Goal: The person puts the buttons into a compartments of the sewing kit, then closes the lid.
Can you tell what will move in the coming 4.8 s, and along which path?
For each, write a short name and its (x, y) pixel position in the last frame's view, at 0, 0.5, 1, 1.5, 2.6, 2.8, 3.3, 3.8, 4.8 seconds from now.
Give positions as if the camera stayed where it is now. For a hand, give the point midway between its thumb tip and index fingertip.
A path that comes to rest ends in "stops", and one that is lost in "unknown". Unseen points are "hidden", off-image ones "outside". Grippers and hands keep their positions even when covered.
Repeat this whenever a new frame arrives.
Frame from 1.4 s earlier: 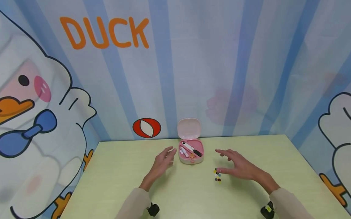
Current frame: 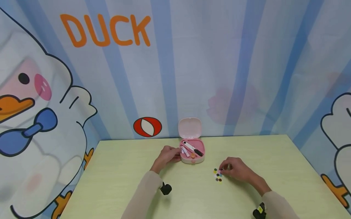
dark brown button: (220, 170) (221, 170) (222, 171) (224, 172) (204, 152) (203, 149) stops
right hand: (216, 166) (218, 166) (217, 167) (219, 167) (201, 148) (200, 146) (200, 143) (208, 150) (216, 170)

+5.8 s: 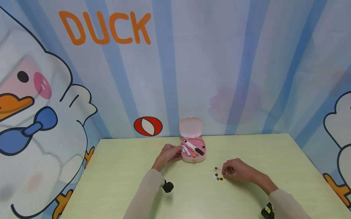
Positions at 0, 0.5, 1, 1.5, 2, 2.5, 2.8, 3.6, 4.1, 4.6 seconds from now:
teal button: (223, 174) (223, 174) (215, 161) (206, 149) (204, 148) stops
right hand: (220, 171) (219, 170) (213, 158) (204, 147) (200, 145) (199, 142) (206, 145) (215, 165) stops

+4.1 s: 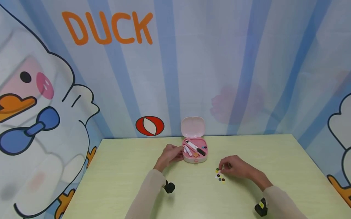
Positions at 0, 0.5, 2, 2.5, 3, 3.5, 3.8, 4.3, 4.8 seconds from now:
pink button: (220, 170) (221, 170) (208, 148) (206, 148) stops
right hand: (216, 166) (216, 166) (204, 147) (202, 145) (206, 143) (213, 153) (214, 161) (214, 165) (214, 166)

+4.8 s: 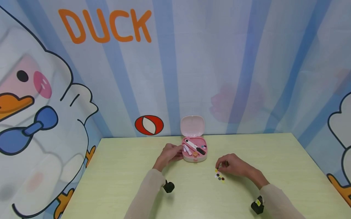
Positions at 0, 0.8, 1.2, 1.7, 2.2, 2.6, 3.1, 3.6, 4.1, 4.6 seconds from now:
dark olive button: (217, 168) (216, 164) (213, 157) (209, 148) (205, 144) stops
right hand: (214, 165) (213, 160) (210, 153) (205, 146) (202, 142) (200, 141) (201, 139) (207, 143) (211, 162) (217, 171)

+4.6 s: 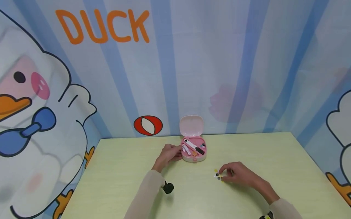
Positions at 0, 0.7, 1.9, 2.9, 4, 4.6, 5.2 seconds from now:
brown button: (222, 178) (222, 179) (222, 179) (220, 170) (206, 146) (202, 141) (200, 142)
right hand: (216, 171) (218, 175) (218, 174) (216, 165) (204, 144) (198, 141) (196, 139)

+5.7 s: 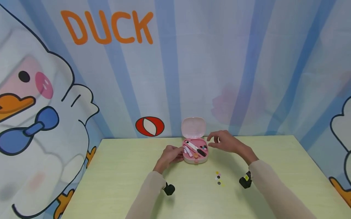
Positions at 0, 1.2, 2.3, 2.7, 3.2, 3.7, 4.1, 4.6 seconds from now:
black button: (218, 177) (218, 177) (216, 177) (217, 177) (218, 176) (215, 164) (210, 152) (206, 146)
right hand: (205, 141) (220, 172) (213, 170) (214, 172) (215, 171) (212, 159) (207, 149) (201, 144)

